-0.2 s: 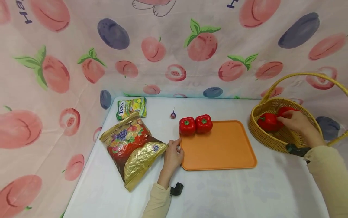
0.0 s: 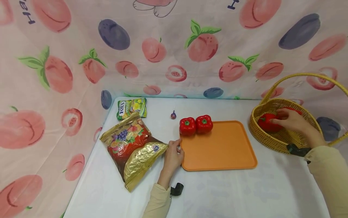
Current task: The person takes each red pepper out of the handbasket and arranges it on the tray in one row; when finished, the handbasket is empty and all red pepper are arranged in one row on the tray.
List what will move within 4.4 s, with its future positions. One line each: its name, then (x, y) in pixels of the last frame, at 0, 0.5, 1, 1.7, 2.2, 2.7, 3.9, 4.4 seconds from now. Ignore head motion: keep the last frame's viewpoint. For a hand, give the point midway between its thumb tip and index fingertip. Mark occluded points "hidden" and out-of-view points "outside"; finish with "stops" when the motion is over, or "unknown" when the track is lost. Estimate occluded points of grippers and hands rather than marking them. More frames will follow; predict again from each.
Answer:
red bell pepper: (269, 122) (268, 122) (268, 121) (271, 118) (270, 116) (269, 111) (235, 116) (224, 121)
right hand: (273, 116) (270, 119) (272, 119) (276, 114) (275, 113) (275, 109) (240, 114) (228, 120)

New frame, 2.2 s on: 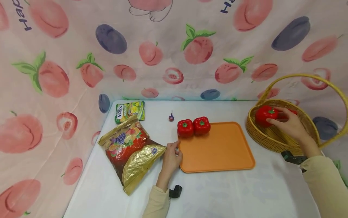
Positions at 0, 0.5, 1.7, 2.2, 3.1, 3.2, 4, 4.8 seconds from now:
red bell pepper: (266, 116) (265, 111) (232, 116) (221, 122) (219, 122) (219, 122) stops
right hand: (271, 113) (271, 109) (237, 115) (225, 121) (222, 122) stops

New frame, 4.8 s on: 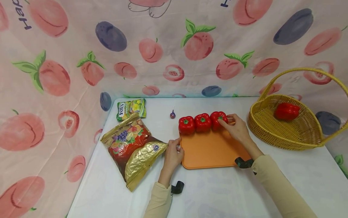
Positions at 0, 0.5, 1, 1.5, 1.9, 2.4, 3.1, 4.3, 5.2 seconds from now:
red bell pepper: (287, 111) (287, 111) (287, 111) (287, 111) (287, 111) (286, 111) (285, 111) (286, 114) (291, 118)
right hand: (224, 118) (228, 116) (240, 109) (253, 103) (262, 101) (274, 98) (289, 100) (297, 109) (299, 116)

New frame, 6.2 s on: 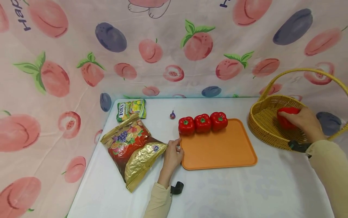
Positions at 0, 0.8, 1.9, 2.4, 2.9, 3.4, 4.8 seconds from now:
red bell pepper: (289, 117) (283, 116) (277, 114) (272, 113) (268, 111) (263, 109) (239, 111)
right hand: (290, 114) (288, 110) (281, 108) (276, 106) (272, 104) (265, 103) (242, 106)

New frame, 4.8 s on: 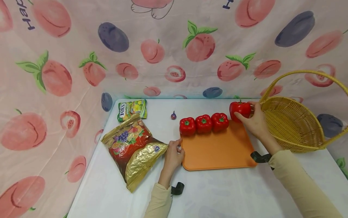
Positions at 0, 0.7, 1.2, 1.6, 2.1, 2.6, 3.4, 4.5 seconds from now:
red bell pepper: (240, 111) (238, 113) (238, 116) (237, 117) (237, 118) (236, 119) stops
right hand: (243, 107) (241, 112) (240, 114) (240, 116) (239, 117) (238, 118) stops

